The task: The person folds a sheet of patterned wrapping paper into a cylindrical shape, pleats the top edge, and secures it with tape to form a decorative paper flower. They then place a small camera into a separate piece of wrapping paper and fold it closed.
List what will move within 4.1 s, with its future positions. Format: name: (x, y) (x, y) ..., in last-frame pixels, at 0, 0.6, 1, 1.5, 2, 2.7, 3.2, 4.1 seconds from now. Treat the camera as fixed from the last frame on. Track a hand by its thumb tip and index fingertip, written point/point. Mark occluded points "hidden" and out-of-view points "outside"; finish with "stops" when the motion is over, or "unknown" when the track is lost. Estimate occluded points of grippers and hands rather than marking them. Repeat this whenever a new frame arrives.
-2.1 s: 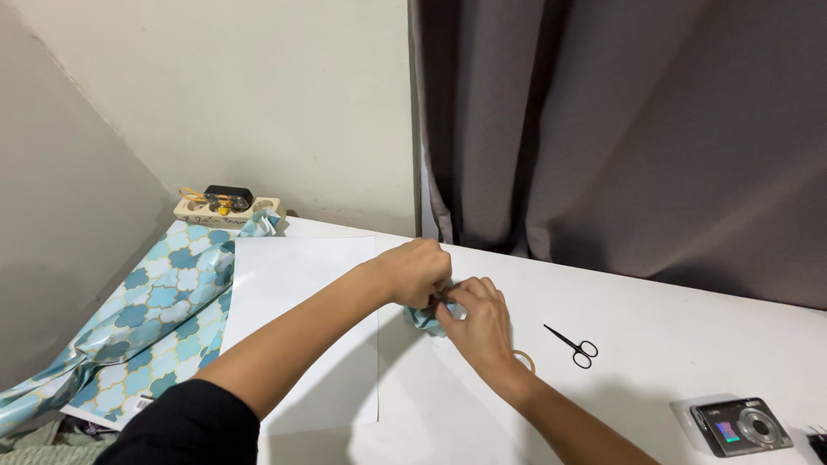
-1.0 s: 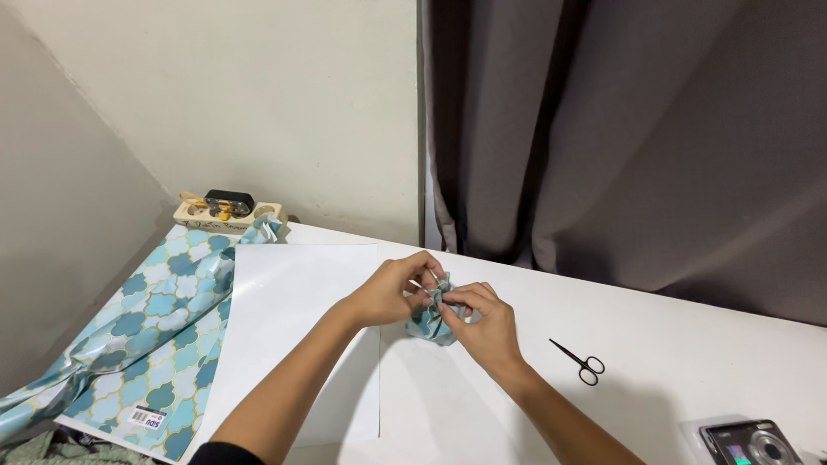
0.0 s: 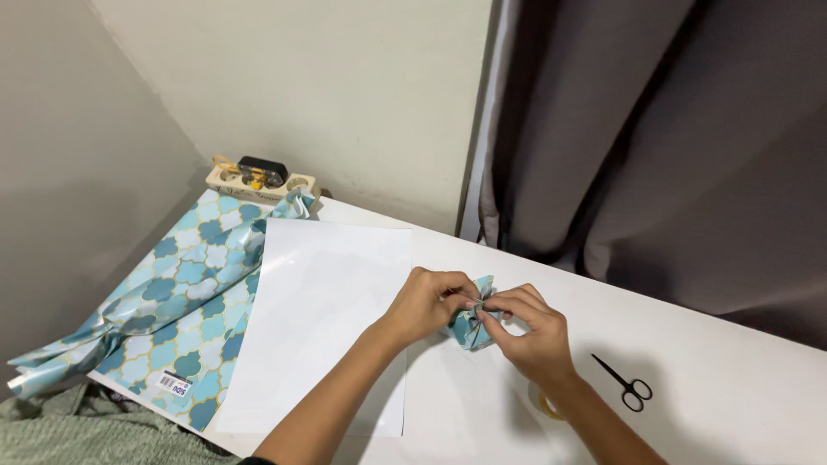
small teal patterned gift with pleated top: (473, 316) (468, 316) (470, 315) (471, 313) (473, 313) (481, 308) (483, 307) (488, 305)

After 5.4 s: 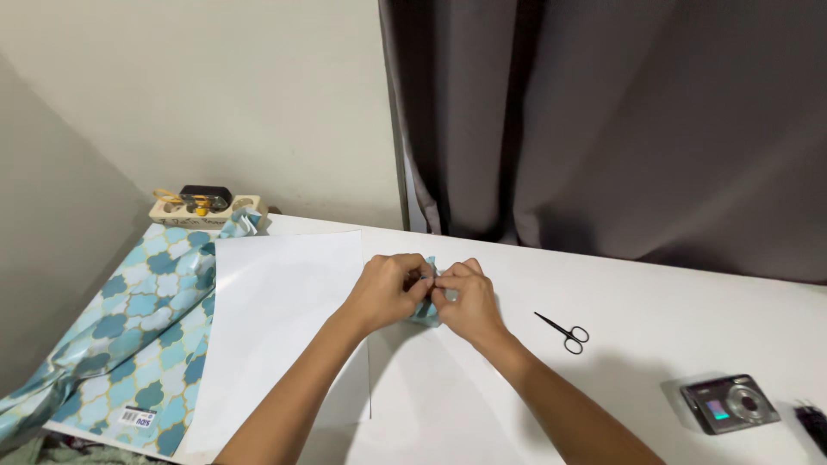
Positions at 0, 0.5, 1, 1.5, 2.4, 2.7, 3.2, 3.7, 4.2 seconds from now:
yellowish roll of clear tape: (511, 359) (511, 359) (511, 359) (511, 359) (493, 366) (497, 372) (485, 377) (502, 387) (513, 410)
left hand: (425, 286)/(425, 276) (421, 314)/(407, 269) (419, 318)/(398, 268) (483, 396)/(474, 376) (511, 375)/(496, 367) (522, 381)/(505, 370) (505, 390)/(491, 356) (534, 387)/(516, 376) (540, 415)/(534, 362)
right hand: (434, 291)/(428, 284) (432, 307)/(429, 292) (513, 301)/(502, 291) (529, 386)/(517, 355) (525, 351)/(509, 354) (516, 353)/(508, 358) (515, 348)/(521, 350) (522, 330)/(526, 332) (521, 338)/(521, 338)

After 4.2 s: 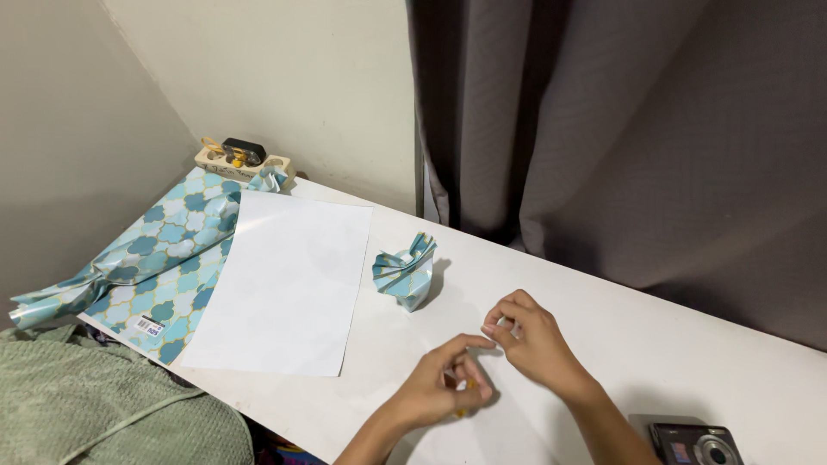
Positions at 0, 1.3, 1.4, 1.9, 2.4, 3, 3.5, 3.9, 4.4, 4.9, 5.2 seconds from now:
yellowish roll of clear tape: (467, 391) (442, 370) (446, 372) (449, 371) (443, 389) (436, 388) (443, 388) (443, 381) (443, 373) (443, 365) (443, 365)
small black scissors: hidden (545, 349) (545, 351) (514, 354) (489, 350) (511, 357) (510, 365) stops
left hand: (485, 399)/(495, 352) (447, 348)/(461, 317) (450, 347)/(460, 319) (459, 340)/(469, 311) (458, 361)/(470, 327) (453, 362)/(463, 314) (459, 362)/(467, 311) (440, 362)/(458, 314) (462, 363)/(483, 308) (419, 330)/(410, 311) (398, 311)/(365, 281)
right hand: (490, 329)/(490, 330) (560, 366)/(562, 359) (560, 365)/(563, 357) (526, 388)/(538, 372) (507, 372)/(523, 362) (534, 365)/(538, 357) (470, 326)/(468, 325) (479, 338)/(482, 342) (495, 328)/(496, 331) (457, 282)/(456, 283) (430, 285)/(417, 262)

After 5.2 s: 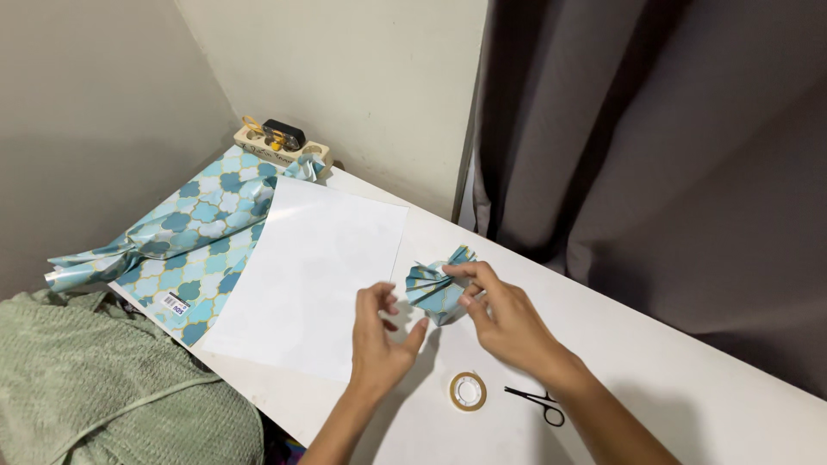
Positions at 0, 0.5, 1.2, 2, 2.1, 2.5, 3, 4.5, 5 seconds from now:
left hand: (423, 322)/(393, 287) (436, 315)/(432, 277) (436, 318)/(441, 286) (438, 313)/(438, 284) (438, 313)/(437, 284) (444, 289)/(436, 281) (447, 285)/(439, 282) (458, 278)/(447, 270) (459, 279)/(448, 272)
right hand: (463, 301)/(451, 274) (481, 321)/(473, 281) (462, 271)/(465, 271) (455, 276)/(457, 276) (456, 270)/(457, 265) (469, 271)/(465, 249) (460, 267)/(453, 247) (456, 261)/(468, 265) (456, 262)/(465, 260)

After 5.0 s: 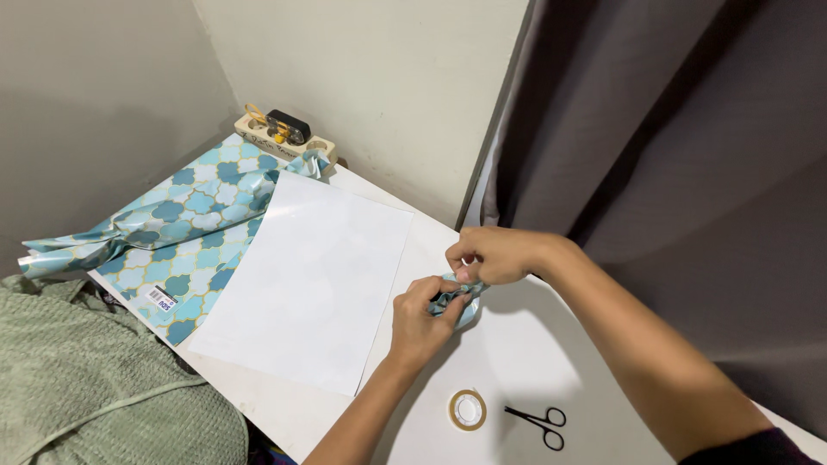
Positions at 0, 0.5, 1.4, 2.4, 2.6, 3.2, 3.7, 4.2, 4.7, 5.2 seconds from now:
small teal patterned gift with pleated top: (456, 300) (454, 303) (451, 302) (430, 296) (431, 301) (443, 297) (485, 281) (524, 326) (446, 310) (305, 269)
left hand: (466, 298)/(455, 289) (467, 296)/(449, 283) (465, 297)/(455, 286) (457, 294)/(450, 281) (458, 296)/(440, 269) (465, 324)/(432, 272) (473, 316)/(451, 246) (488, 341)/(463, 258) (442, 329)/(428, 259) (347, 317)/(346, 275)
right hand: (464, 279)/(473, 278) (458, 284)/(463, 280) (471, 279)/(474, 281) (465, 283)/(478, 281) (458, 286)/(477, 283) (472, 331)/(479, 271) (482, 319)/(484, 259) (504, 327)/(499, 268) (459, 323)/(466, 262) (358, 307)/(369, 270)

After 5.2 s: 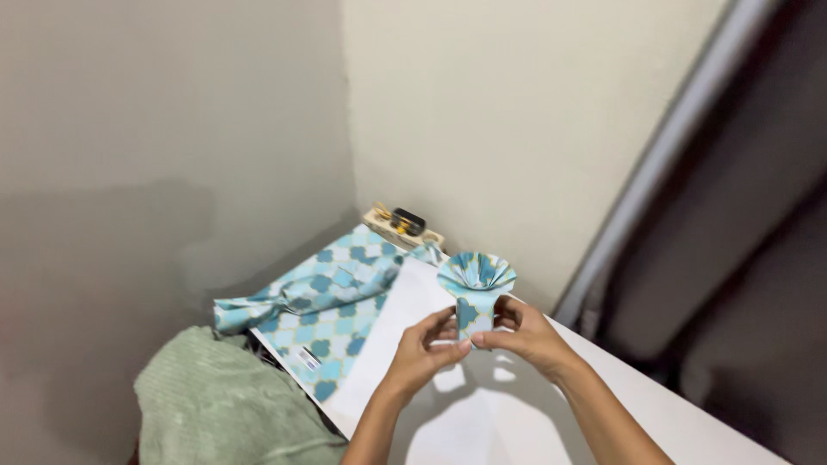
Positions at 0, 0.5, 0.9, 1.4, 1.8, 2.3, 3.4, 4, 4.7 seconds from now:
small teal patterned gift with pleated top: (476, 294) (341, 244) (324, 239) (342, 248) (357, 252) stops
yellowish roll of clear tape: hidden hidden hidden hidden hidden (566, 455) (653, 405) stops
small black scissors: hidden hidden hidden hidden hidden hidden (643, 451) outside outside
white sheet of paper: (433, 381) (433, 381) (433, 381) (433, 381) (453, 337) (459, 354) (518, 378) (533, 394) (534, 388)
compact digital camera: outside outside outside outside outside outside outside outside (551, 393)
left hand: (467, 347)/(455, 314) (374, 340)/(360, 318) (395, 329)/(389, 308) (396, 324)/(391, 305) (404, 334)/(380, 310) (417, 354)/(391, 329) (462, 370)/(460, 334) (475, 378)/(484, 343) (476, 384)/(471, 353)
right hand: (479, 338)/(479, 310) (369, 295)/(382, 271) (358, 288)/(364, 269) (372, 292)/(384, 269) (434, 288)/(433, 265) outside/(558, 423) (641, 453)/(633, 439) outside (532, 421)/(518, 370)

